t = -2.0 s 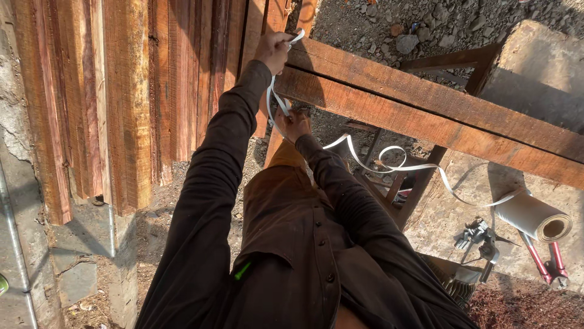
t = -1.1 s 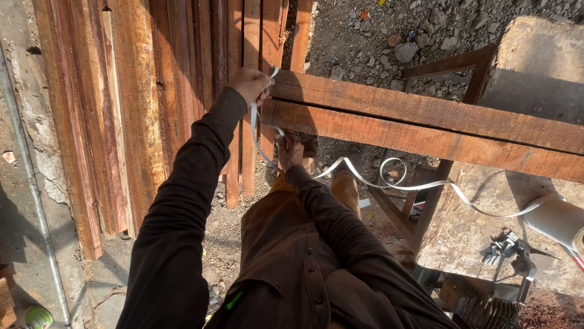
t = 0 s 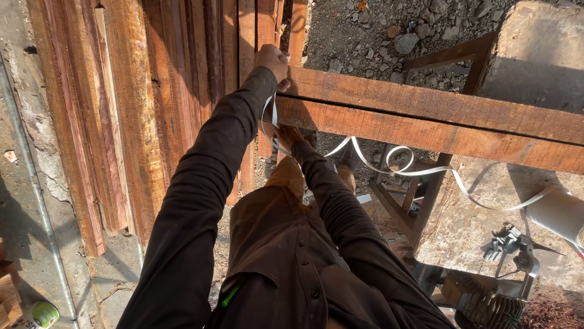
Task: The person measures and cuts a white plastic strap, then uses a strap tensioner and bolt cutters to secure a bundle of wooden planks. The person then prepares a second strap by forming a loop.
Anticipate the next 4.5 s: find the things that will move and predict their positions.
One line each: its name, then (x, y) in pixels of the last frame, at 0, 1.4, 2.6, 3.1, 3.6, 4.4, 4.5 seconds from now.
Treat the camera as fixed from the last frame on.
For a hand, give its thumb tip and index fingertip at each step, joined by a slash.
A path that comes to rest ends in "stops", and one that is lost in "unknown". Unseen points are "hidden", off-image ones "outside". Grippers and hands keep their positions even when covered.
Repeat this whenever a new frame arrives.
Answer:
white plastic strap: (345, 143) (402, 190) (478, 192) (468, 189) (449, 180) (406, 206) (411, 211)
metal strap tensioner: (527, 258) (527, 258) (527, 258) (527, 258) (527, 258) (527, 258) outside
left hand: (284, 56)/(287, 61) (421, 152)/(417, 151) (466, 186)/(456, 180) (461, 159)/(467, 172) (446, 144)/(455, 159) (435, 154)/(435, 160) (439, 158)/(437, 164)
right hand: (272, 132)/(270, 127) (391, 159)/(381, 153) (478, 241)/(464, 242) (474, 240)/(460, 243) (450, 240)/(440, 240) (506, 250)/(507, 244) (540, 259)/(552, 260)

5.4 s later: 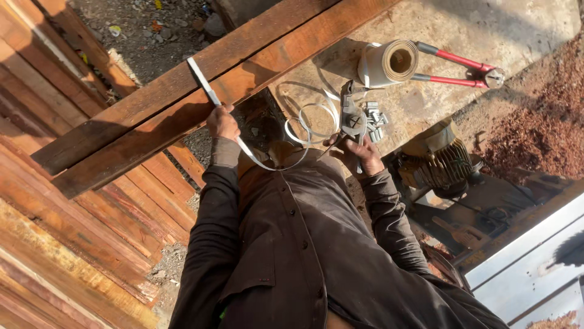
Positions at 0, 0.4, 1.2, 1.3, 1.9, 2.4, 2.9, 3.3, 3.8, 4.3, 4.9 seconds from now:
white plastic strap: (248, 154) (226, 81) (227, 72) (229, 67) (222, 66) (227, 65) (223, 65) (230, 63) (236, 58) (226, 56) (202, 59)
metal strap tensioner: (352, 123) (243, 106) (231, 106) (233, 104) (216, 106) (227, 102) (247, 93) (237, 99) (237, 96) (222, 99) (207, 99)
left hand: (219, 105)/(230, 107) (233, 93)/(233, 91) (237, 92)/(229, 84) (241, 94)/(228, 88) (243, 104)/(243, 105) (249, 105)/(253, 107) (246, 105)/(253, 107) (250, 105)/(258, 108) (254, 104)/(248, 96) (253, 110)/(241, 98) (228, 102)/(234, 109)
right hand: (351, 142)/(342, 130) (273, 123)/(274, 108) (267, 121)/(264, 89) (268, 120)/(264, 90) (259, 113)/(246, 100) (266, 117)/(265, 112) (280, 114)/(278, 113) (272, 113)/(265, 104) (273, 115)/(269, 117) (258, 111)/(254, 95) (243, 111)/(243, 87)

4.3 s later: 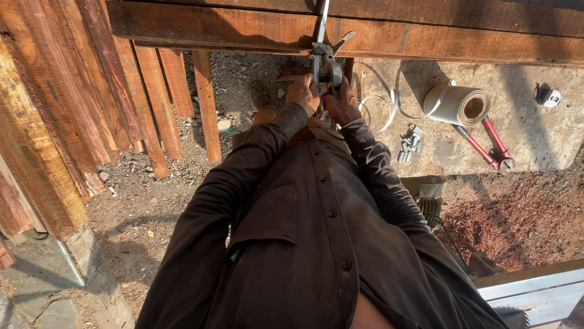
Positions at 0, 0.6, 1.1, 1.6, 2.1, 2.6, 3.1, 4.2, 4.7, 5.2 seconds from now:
white plastic strap: (322, 29) (308, 19) (311, 16) (309, 19) (307, 18) (309, 21) (310, 13) (314, 13) (315, 14) (317, 17)
metal strap tensioner: (328, 67) (320, 58) (321, 56) (321, 58) (318, 56) (317, 58) (315, 54) (318, 55) (319, 59) (321, 62)
left hand: (316, 91)/(310, 74) (304, 71)/(306, 80) (306, 75)/(307, 75) (304, 72)/(305, 52) (306, 76)/(305, 53) (312, 79)/(304, 52) (309, 81)/(310, 81) (311, 87)/(310, 81) (314, 87)/(312, 77) (316, 92)/(314, 84)
right hand: (326, 94)/(331, 78) (319, 87)/(325, 66) (318, 90)/(319, 77) (319, 92)/(321, 61) (318, 89)/(328, 61) (317, 81)/(324, 62) (322, 75)/(326, 63) (323, 72)/(327, 67) (324, 75)/(318, 94) (327, 79)/(318, 94)

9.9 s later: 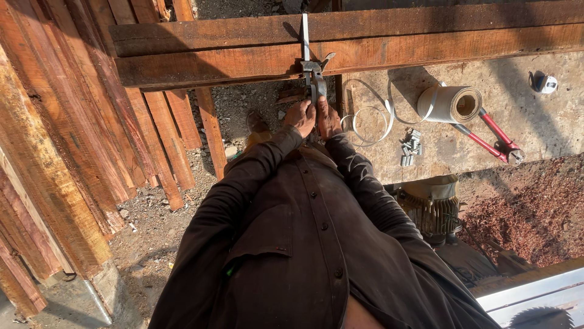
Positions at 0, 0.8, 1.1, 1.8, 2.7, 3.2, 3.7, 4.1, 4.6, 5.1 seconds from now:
white plastic strap: (306, 44) (301, 47) (301, 48) (308, 46) (307, 48) (309, 47) (305, 43) (311, 47) (354, 62) (354, 62)
metal strap tensioner: (316, 82) (310, 85) (310, 85) (319, 88) (316, 87) (318, 86) (314, 84) (321, 89) (369, 105) (366, 118)
red-handled bolt cutters: (495, 141) (495, 141) (495, 141) (495, 141) (495, 141) (495, 141) (495, 141) (495, 141) (495, 141) (557, 160)
left hand: (315, 106)/(310, 99) (312, 101)/(306, 95) (310, 102)/(304, 95) (302, 103)/(295, 99) (302, 102)/(294, 98) (301, 104)/(294, 100) (301, 103)/(293, 97) (301, 104)/(294, 99) (279, 103)/(272, 98) (265, 113)/(257, 119)
right hand: (322, 98)/(316, 109) (314, 101)/(313, 111) (313, 99)/(310, 104) (312, 100)/(307, 109) (310, 100)/(306, 104) (310, 101)/(306, 105) (307, 100)/(304, 110) (308, 102)/(303, 110) (376, 126)/(368, 127) (433, 150)/(450, 136)

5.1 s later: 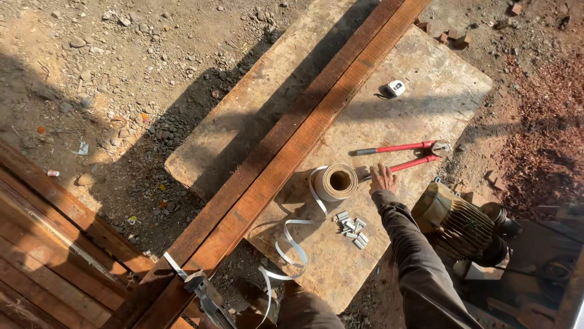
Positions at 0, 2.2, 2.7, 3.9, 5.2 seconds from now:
red-handled bolt cutters: (416, 154) (224, 243) (223, 239) (190, 283) outside
left hand: (212, 301)/(216, 305) (127, 303)/(146, 291) (143, 302)/(159, 291) outside/(124, 324) outside
right hand: (372, 185)/(371, 166) (286, 121)/(287, 136) (294, 123)/(282, 132) (243, 140)/(242, 156) outside/(165, 301)

